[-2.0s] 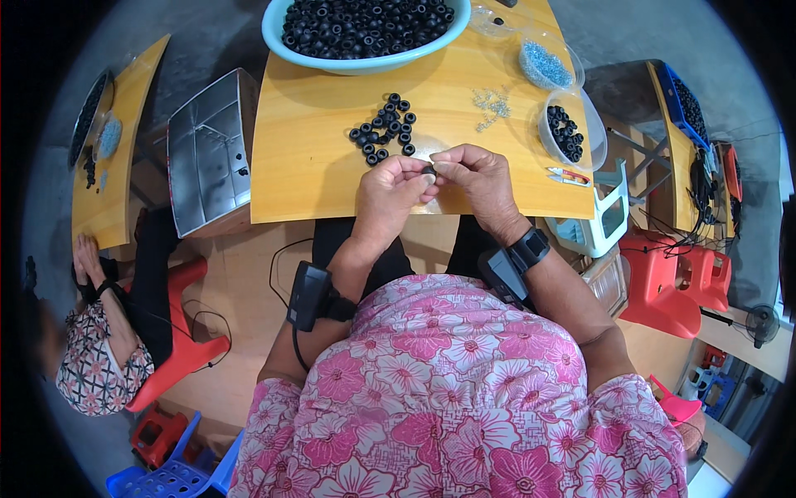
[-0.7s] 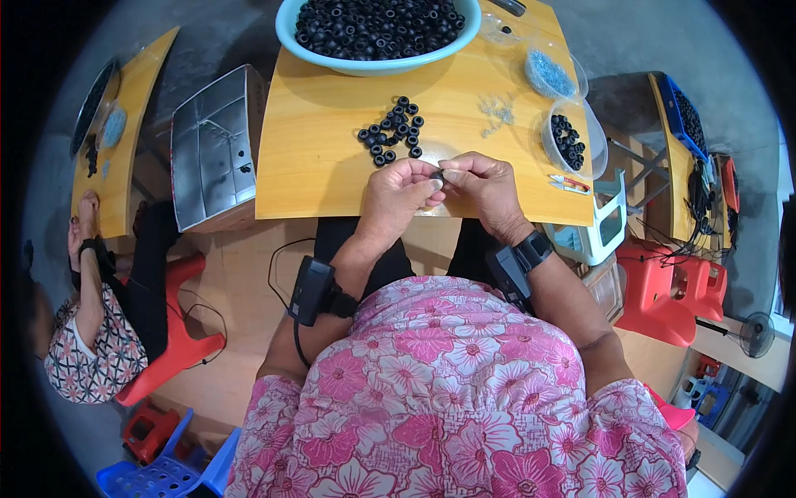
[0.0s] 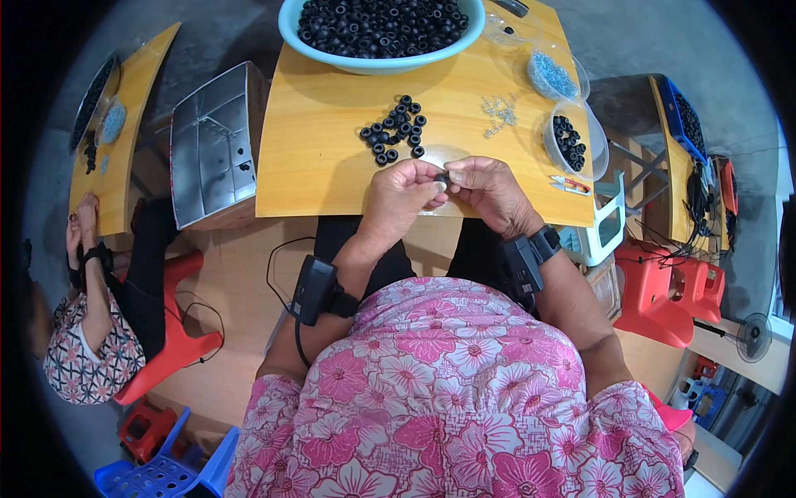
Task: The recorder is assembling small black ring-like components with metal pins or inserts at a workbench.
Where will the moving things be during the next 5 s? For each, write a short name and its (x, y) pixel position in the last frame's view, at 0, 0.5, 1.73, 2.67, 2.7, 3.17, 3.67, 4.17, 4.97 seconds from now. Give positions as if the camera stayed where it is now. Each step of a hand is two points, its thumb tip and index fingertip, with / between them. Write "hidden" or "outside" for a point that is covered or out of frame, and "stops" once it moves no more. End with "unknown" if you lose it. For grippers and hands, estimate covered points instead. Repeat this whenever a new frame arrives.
left hand: (437, 181)/(440, 175) (438, 184)/(442, 175) (438, 183)/(440, 176) (439, 185)/(443, 174) (438, 186)/(441, 174) (439, 187)/(440, 174) (441, 188)/(443, 174) (445, 192)/(447, 164) (451, 199)/(452, 167)
right hand: (457, 171)/(446, 169) (452, 175)/(447, 172) (453, 173)/(445, 171) (459, 170)/(449, 164) (458, 171)/(447, 166) (457, 177)/(438, 180) (456, 175)/(441, 184) (448, 181)/(441, 182) (445, 192)/(442, 173)

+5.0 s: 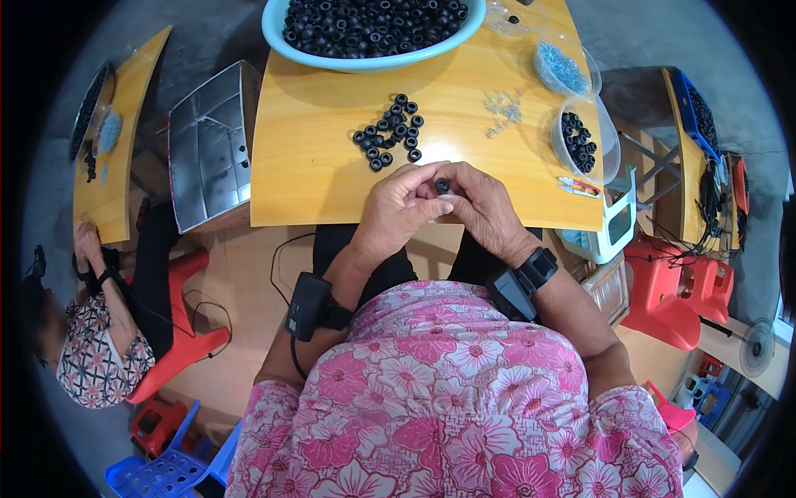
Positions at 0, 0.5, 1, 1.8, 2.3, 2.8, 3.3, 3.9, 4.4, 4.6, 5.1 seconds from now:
black ring bead: (443, 186) (443, 180) (443, 180) (463, 167) (583, 138) hidden hidden hidden hidden hidden hidden
black ring bead: hidden hidden hidden hidden hidden (418, 123) (418, 125) (444, 143) (432, 174) (429, 174) (425, 172)
left hand: (450, 205)/(451, 170) (446, 196)/(448, 165) (446, 193)/(448, 167) (443, 182)/(440, 151) (438, 199)/(445, 171) (429, 203)/(429, 197) (427, 202)/(430, 193) (423, 187)/(427, 179) (420, 171)/(427, 165) (419, 174)/(429, 168) (425, 179)/(429, 174)
right hand: (443, 197)/(441, 176) (445, 192)/(442, 171) (447, 190)/(441, 176) (469, 173)/(459, 170) (589, 143)/(589, 141) (440, 122)/(436, 108) (431, 136)/(419, 117) (444, 155)/(441, 140) (436, 185)/(433, 167) (433, 184)/(431, 170) (496, 148)/(497, 147)

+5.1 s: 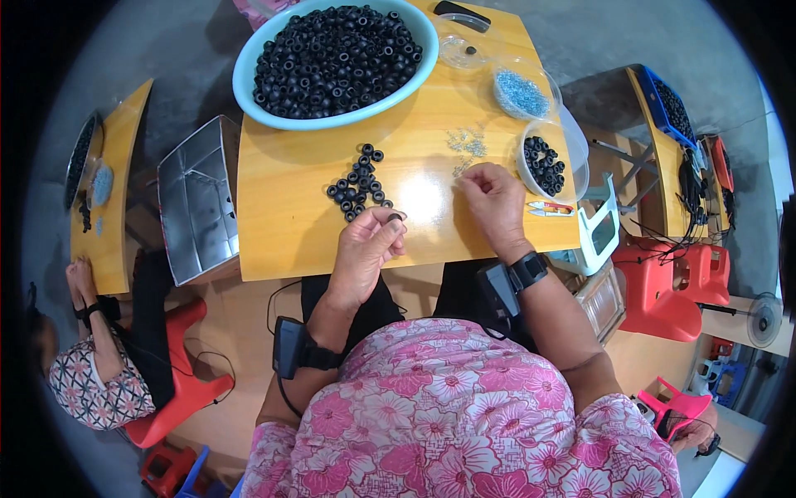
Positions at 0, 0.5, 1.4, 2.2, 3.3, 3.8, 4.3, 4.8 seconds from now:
tiny metal insert: hidden hidden hidden (455, 173) (407, 212) hidden hidden hidden
right hand: (462, 184)/(464, 182) (472, 179)/(471, 181) (467, 176)/(464, 174) (465, 176)/(463, 176) (421, 219)/(418, 208) (410, 231)/(402, 208) (415, 211)/(393, 203) (386, 173)/(376, 170)

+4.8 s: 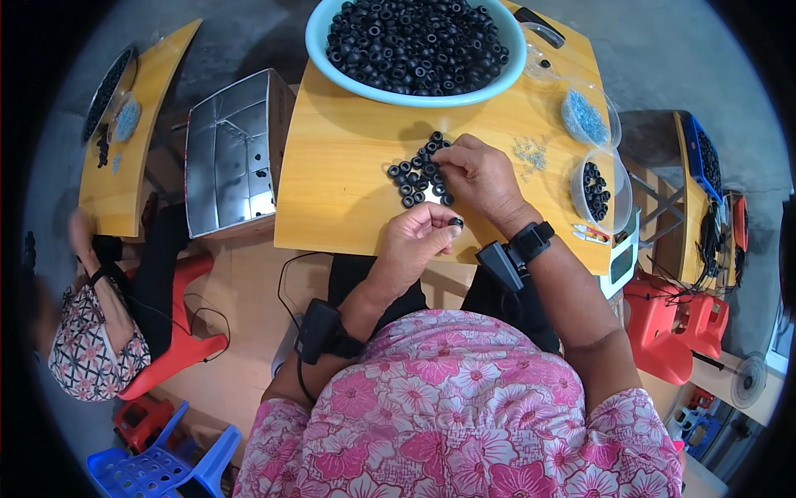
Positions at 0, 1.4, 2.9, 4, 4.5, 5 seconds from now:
right hand: (450, 164)/(440, 159) (476, 208)/(475, 200) (475, 210)/(466, 206) (476, 213)/(471, 208) (470, 216)/(466, 213) (476, 214)/(465, 214)

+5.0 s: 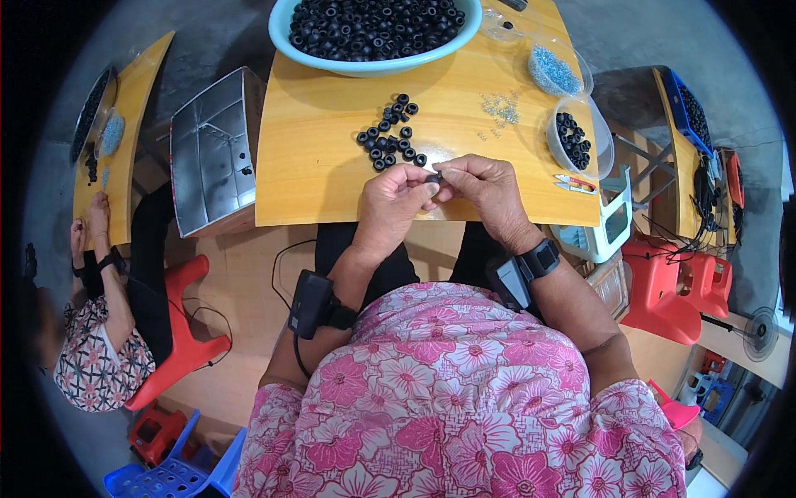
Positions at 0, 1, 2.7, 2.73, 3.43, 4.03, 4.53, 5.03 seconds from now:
black ring bead: (433, 179) (438, 185) (434, 185) (434, 185) (432, 185) (433, 184) (431, 181) (575, 133)
left hand: (432, 185)/(432, 180) (437, 191)/(438, 181) (442, 196)/(446, 169) (441, 197)/(445, 170) (442, 192)/(445, 169) (440, 192)/(445, 173) (438, 187)/(443, 166) (437, 207)/(442, 176)
right hand: (448, 171)/(439, 173) (451, 177)/(439, 187) (435, 193)/(435, 181) (436, 193)/(436, 182) (434, 193)/(432, 183) (436, 190)/(432, 184) (442, 187)/(435, 177) (583, 140)/(594, 133)

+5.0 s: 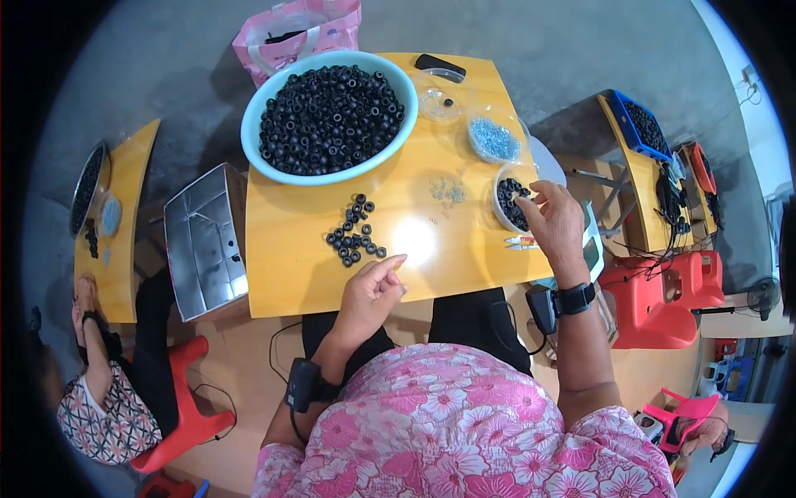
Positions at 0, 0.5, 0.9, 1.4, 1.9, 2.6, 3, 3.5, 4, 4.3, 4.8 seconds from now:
black ring bead: (448, 102) (448, 102) (448, 102) (444, 100) (432, 130) (432, 311) (427, 310) (416, 301) (410, 295) (414, 293) (419, 303)
red-handled thread snips: (521, 243) (521, 243) (521, 243) (521, 243) (521, 243) (521, 243) (519, 245) (514, 246) (465, 259) (436, 279) (446, 281)
left hand: (402, 289)/(403, 261) (403, 293)/(406, 268) (403, 301)/(409, 275) (403, 297)/(408, 272) (393, 281)/(397, 261) (413, 296)/(420, 286) (413, 304)/(419, 296) (401, 299)/(413, 290) (396, 294)/(404, 287) (400, 291)/(407, 284) (399, 291)/(411, 292)
right hand: (524, 201)/(535, 190) (468, 98)/(461, 89) (445, 99)/(448, 98) (451, 102)/(452, 101) (447, 141)/(436, 129) (434, 307)/(426, 293) (526, 252)/(520, 241) (522, 251)/(518, 240) (464, 268)/(458, 263) (413, 304)/(411, 279) (423, 304)/(410, 290)

